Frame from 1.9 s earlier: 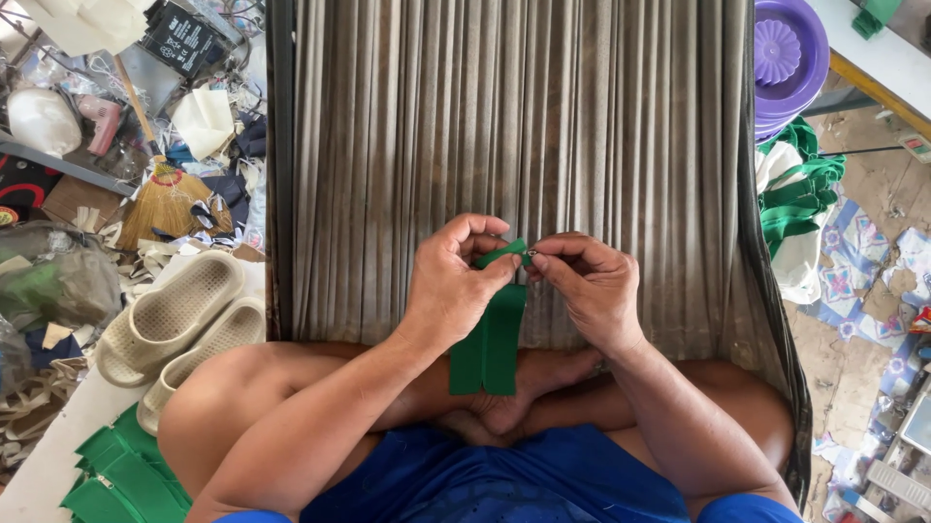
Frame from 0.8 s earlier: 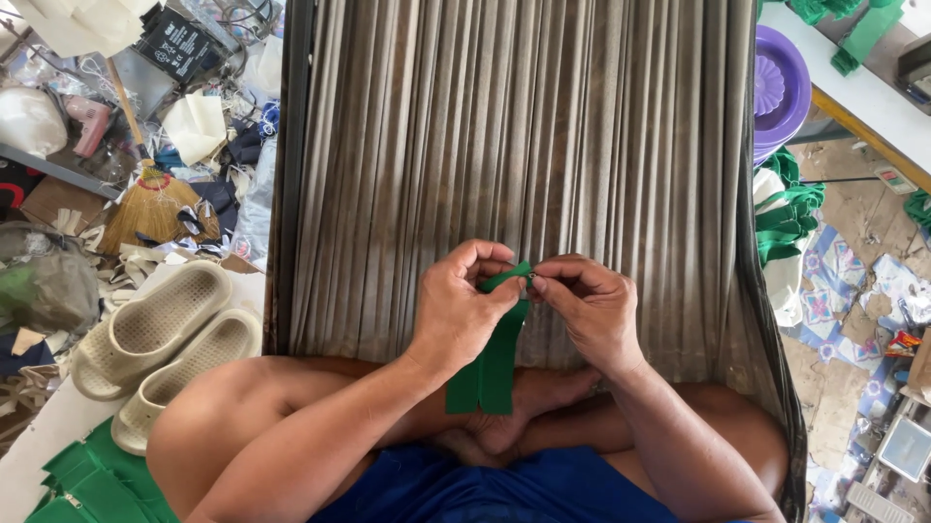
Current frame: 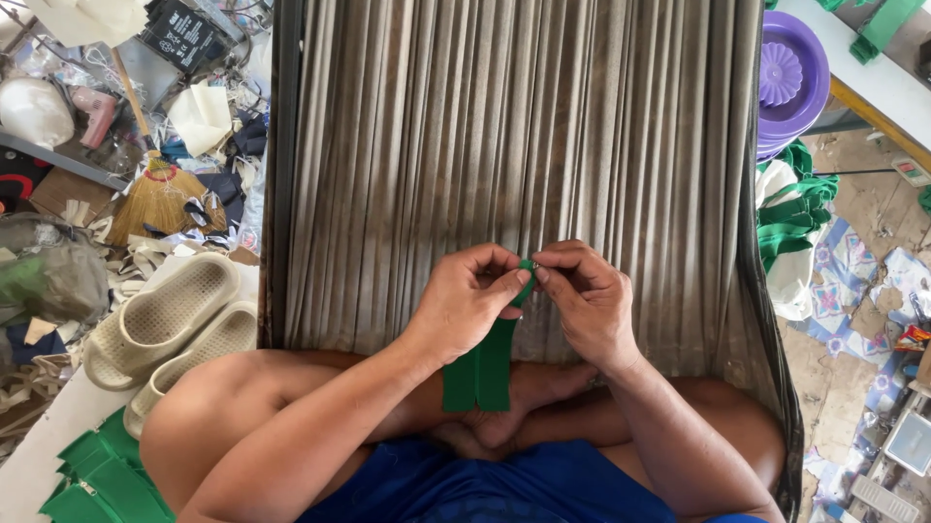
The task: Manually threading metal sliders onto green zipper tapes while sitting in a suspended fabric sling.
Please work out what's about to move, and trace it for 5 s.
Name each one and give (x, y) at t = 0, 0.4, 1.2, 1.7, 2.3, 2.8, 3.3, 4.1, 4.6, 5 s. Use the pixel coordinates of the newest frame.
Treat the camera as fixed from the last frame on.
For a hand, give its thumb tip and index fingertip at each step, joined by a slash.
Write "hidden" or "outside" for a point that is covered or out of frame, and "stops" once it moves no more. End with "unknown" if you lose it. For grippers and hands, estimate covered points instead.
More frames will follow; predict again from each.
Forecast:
left hand: (529, 273)/(526, 268) (527, 280)/(530, 284) (522, 295)/(515, 296) (514, 289)/(512, 291) (527, 278)/(529, 275) (530, 278)/(532, 280) (523, 280)/(528, 281) (520, 278)/(526, 273) (525, 274)/(527, 271) (530, 279)/(535, 277)
right hand: (538, 266)/(538, 257) (540, 273)/(538, 264) (530, 283)/(526, 277) (525, 278)/(522, 273) (535, 271)/(530, 265) (540, 271)/(537, 265) (547, 274)/(543, 258) (539, 282)/(541, 274) (536, 284)/(545, 256) (556, 266)/(549, 260)

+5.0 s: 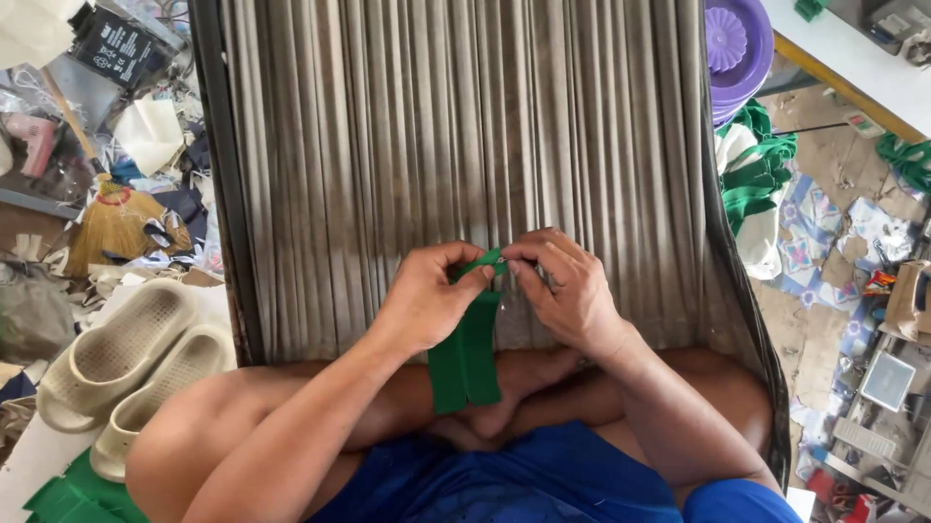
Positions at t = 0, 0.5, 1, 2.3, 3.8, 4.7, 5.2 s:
green zipper tape: (465, 349) (480, 346) (466, 353) (488, 342) (488, 340) stops
left hand: (490, 273)/(496, 271) (439, 282)/(439, 283) (414, 292)/(411, 294) (451, 272)/(448, 267) (451, 265)/(445, 269) (442, 257)/(437, 260) (439, 259)/(438, 262)
right hand: (513, 259)/(506, 254) (499, 285)/(478, 272) (477, 300)/(469, 297) (494, 273)/(495, 270) (490, 272)/(480, 264) (498, 265)/(490, 262) (485, 261)/(478, 264)

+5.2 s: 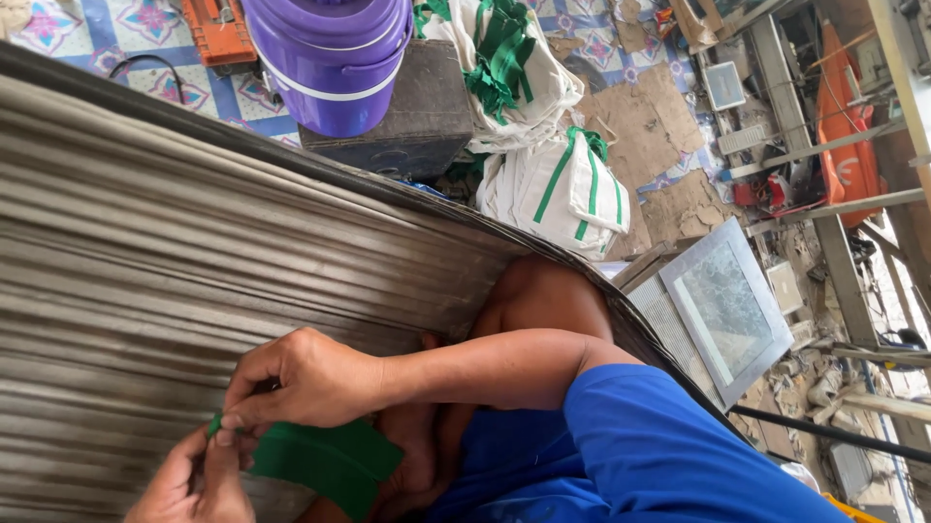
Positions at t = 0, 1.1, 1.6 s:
green zipper tape: (317, 456) (305, 464) (293, 472)
left hand: (220, 430)/(229, 427) (248, 390)/(236, 374) (242, 398)/(231, 384)
right hand: (226, 426)/(232, 425) (252, 404)/(247, 397) (246, 399)/(241, 388)

